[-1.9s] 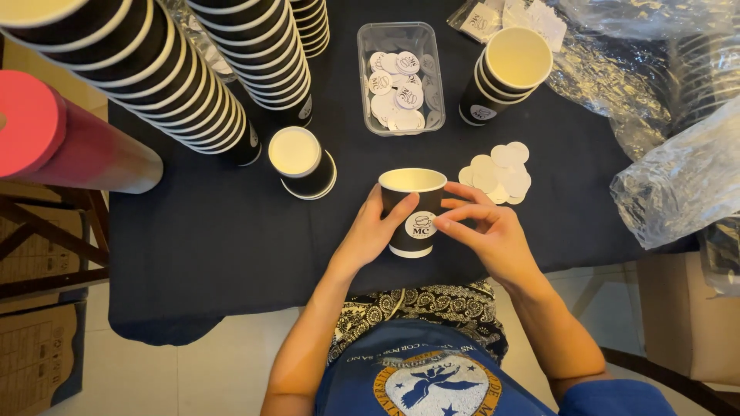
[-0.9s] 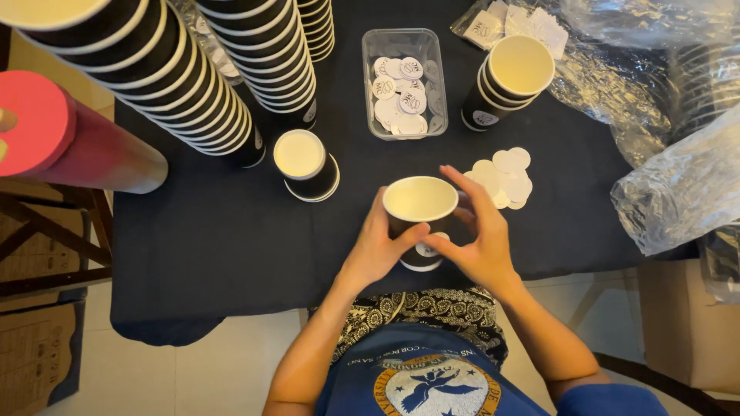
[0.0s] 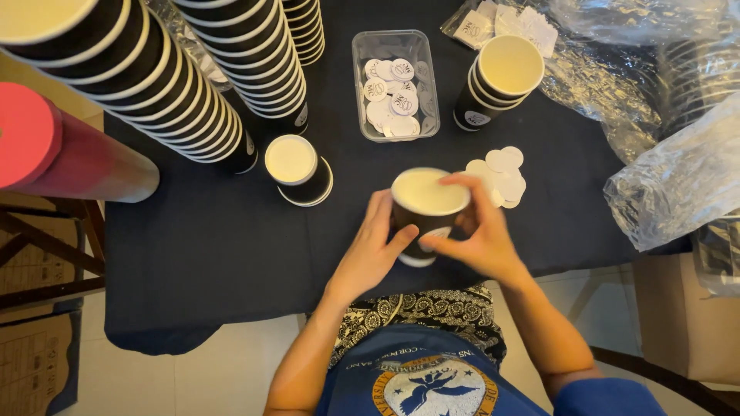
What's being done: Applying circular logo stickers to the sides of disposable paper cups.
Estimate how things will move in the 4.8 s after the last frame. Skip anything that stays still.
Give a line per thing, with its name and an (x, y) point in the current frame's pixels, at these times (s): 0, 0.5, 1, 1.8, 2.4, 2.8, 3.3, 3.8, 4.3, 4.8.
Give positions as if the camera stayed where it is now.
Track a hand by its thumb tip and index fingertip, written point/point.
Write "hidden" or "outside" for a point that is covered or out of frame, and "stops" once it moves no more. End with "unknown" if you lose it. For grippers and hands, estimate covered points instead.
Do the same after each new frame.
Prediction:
black paper cup: (427, 214) (533, 51) (514, 64) stops
black paper cup: (297, 169) (297, 167) (441, 237) (448, 242) (469, 242) (461, 238) (499, 214) (390, 230) (397, 187) (403, 181)
black paper cup: hidden hidden hidden hidden hidden hidden (345, 192) (298, 185) stops
left hand: (417, 226)/(406, 190) (332, 180)/(265, 160) (438, 250)/(406, 203) (448, 263)/(401, 199) (462, 272)/(423, 194) (450, 257)/(408, 188) (373, 213)/(320, 184) (419, 266)/(371, 179) (417, 220)/(374, 167) (411, 220)/(371, 159)
right hand: (418, 243)/(441, 180) (489, 68)/(606, 9) (406, 253)/(446, 201) (413, 266)/(441, 204) (442, 266)/(467, 211) (445, 279)/(470, 207) (538, 231)/(522, 166) (423, 191)/(388, 208) (399, 112)/(394, 104) (419, 99)/(409, 80)

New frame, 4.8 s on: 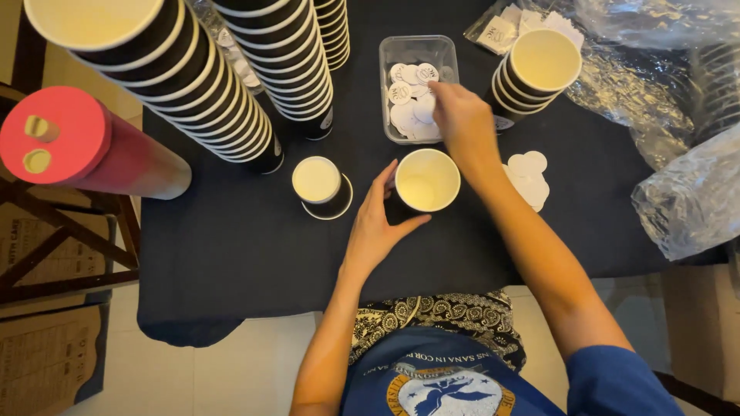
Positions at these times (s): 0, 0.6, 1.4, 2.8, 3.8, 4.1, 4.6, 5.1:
round logo sticker: hidden (445, 252) (454, 254) (457, 261) (451, 270) (455, 264) (451, 241) (451, 239)
white round sticker backing: hidden hidden hidden hidden hidden (458, 267) (521, 181) hidden
left hand: (431, 222)/(393, 162) (447, 261)/(450, 243) (448, 266)/(446, 251) (451, 269)/(448, 257) (454, 275)/(448, 266) (456, 268)/(453, 263) (433, 247)/(431, 246) (433, 243)/(438, 240)
right hand: (440, 104)/(431, 85) (460, 254)/(456, 261) (445, 268)/(453, 251) (451, 276)/(459, 263) (443, 290)/(451, 272) (444, 278)/(454, 262) (530, 187)/(534, 187) (461, 245)/(473, 235)

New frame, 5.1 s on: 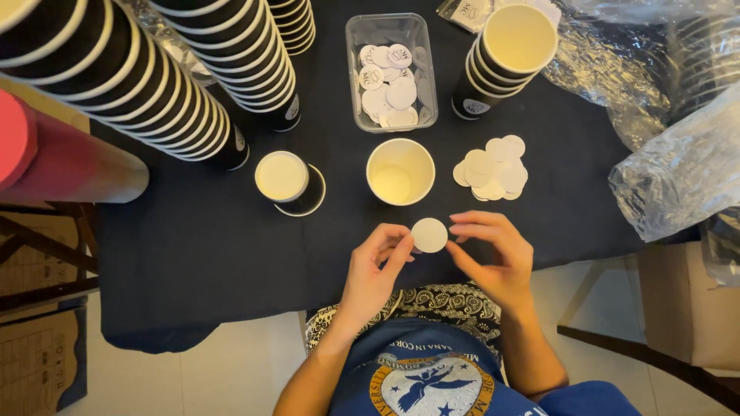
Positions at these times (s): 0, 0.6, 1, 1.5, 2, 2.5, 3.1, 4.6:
black paper cup: (400, 174) (400, 174) (400, 174) (400, 174) (400, 174) (400, 174) (410, 189) (408, 206)
round logo sticker: (429, 235) (427, 248) (430, 248) (440, 237) (425, 241) (422, 252) (446, 297) (420, 228)
left hand: (410, 240)/(415, 236) (412, 255)/(412, 256) (422, 258)/(422, 262) (429, 254)/(420, 240) (414, 248)/(408, 246) (415, 262)/(408, 242) (422, 218)/(393, 155) (403, 237)/(404, 183)
right hand: (439, 241)/(450, 231) (437, 262)/(441, 257) (443, 249)/(448, 246) (453, 244)/(453, 248) (451, 232)/(457, 219) (435, 254)/(442, 251) (472, 289)/(460, 291) (433, 236)/(435, 231)

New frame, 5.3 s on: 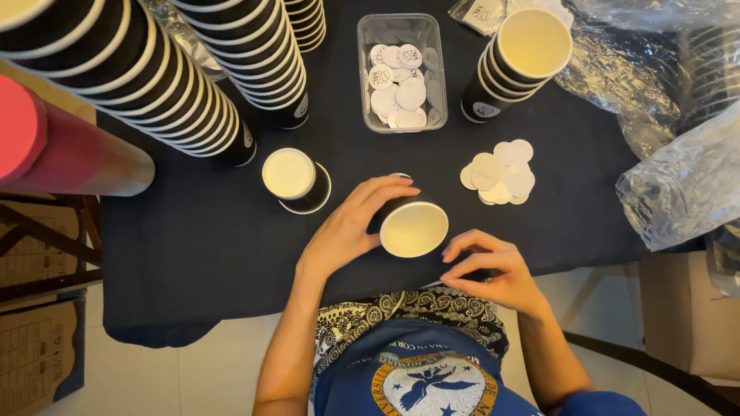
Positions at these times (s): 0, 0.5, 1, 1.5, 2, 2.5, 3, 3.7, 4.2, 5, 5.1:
black paper cup: (408, 220) (411, 199) (410, 208) (410, 211) (407, 211) (408, 211) (409, 200) (417, 213) (423, 213) (536, 44) (536, 44)
black paper cup: (295, 180) (295, 180) (295, 180) (295, 180) (295, 180) (295, 180) (295, 180) (295, 180) (295, 180) (337, 184) (394, 203)
round logo sticker: (432, 284) (422, 231) (420, 227) (418, 224) (418, 224) (418, 223) (430, 217) (426, 236) (427, 237) hidden hidden
left hand: (402, 242)/(414, 193) (405, 237)/(408, 175) (397, 231)/(407, 181) (399, 232)/(407, 186) (399, 235)/(405, 187) (401, 233)/(406, 186) (408, 233)/(403, 178) (407, 245)/(417, 185) (406, 244)/(418, 192) (363, 206)/(317, 166) (406, 236)/(370, 172)
right hand: (444, 283)/(446, 278) (433, 236)/(438, 236) (431, 232)/(433, 228) (431, 231)/(433, 224) (431, 230)/(434, 222) (430, 230)/(433, 222) (426, 225)/(445, 212) (409, 256)/(439, 171) (422, 238)/(440, 157) (458, 143)/(540, 72) (431, 254)/(415, 157)

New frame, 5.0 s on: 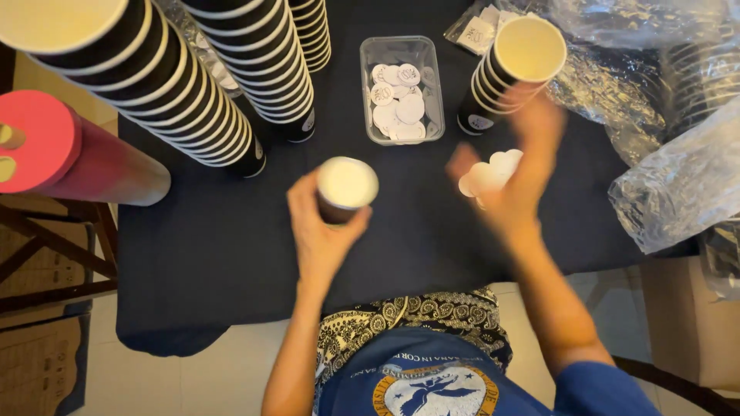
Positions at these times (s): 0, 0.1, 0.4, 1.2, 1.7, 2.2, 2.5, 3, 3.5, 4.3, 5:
black paper cup: (343, 192) (397, 209) (372, 198) (369, 182) (357, 190) stops
round logo sticker: hidden hidden hidden hidden hidden hidden (413, 160) (444, 257) (449, 263) (450, 270) (452, 256)
left hand: (368, 213)/(325, 175) (410, 241)/(375, 180) (396, 235)/(345, 190) (382, 209)/(371, 150) (391, 214)/(367, 147) (408, 205)/(384, 160) (404, 205)/(387, 172) (443, 247)/(440, 233) (456, 288)/(446, 268) (451, 287)/(446, 273) (447, 270)/(449, 261)
right hand: (457, 150)/(530, 86) (434, 253)/(417, 164) (398, 120)/(392, 109) (408, 93)/(411, 97) (421, 120)/(413, 120) (433, 107)/(426, 113) (427, 154)/(429, 150) (431, 280)/(441, 242) (436, 284)/(449, 251) (442, 296)/(456, 265) (460, 263)/(457, 258)

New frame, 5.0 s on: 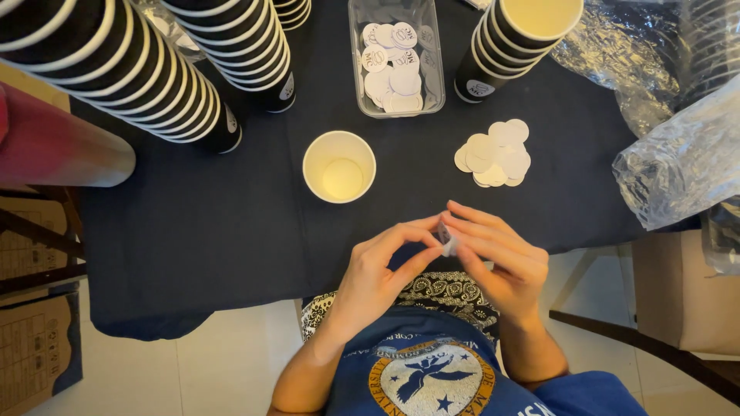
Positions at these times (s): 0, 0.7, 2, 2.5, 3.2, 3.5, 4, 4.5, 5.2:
black paper cup: (340, 168) (340, 168) (340, 168) (340, 168) (361, 186) (389, 208) (373, 226) (389, 210) (396, 203)
round logo sticker: (444, 237) (424, 203) (424, 219) (435, 224) (412, 268) (414, 301) (419, 317) (422, 302) (443, 305)
white round sticker backing: (450, 245) (513, 157) hidden hidden hidden hidden hidden hidden hidden
left hand: (439, 253)/(440, 243) (404, 217)/(408, 215) (409, 223)/(406, 220) (409, 233)/(414, 219) (377, 216)/(349, 153) (381, 212)/(391, 200) (419, 254)/(376, 205) (426, 248)/(381, 168) (404, 220)/(406, 184)
right hand: (452, 244)/(449, 238) (506, 158)/(529, 146) (452, 215)/(456, 198) (451, 226)/(454, 222) (426, 270)/(431, 263) (430, 298)/(431, 295) (435, 318)/(439, 315) (432, 300)/(437, 291) (452, 305)/(457, 298)

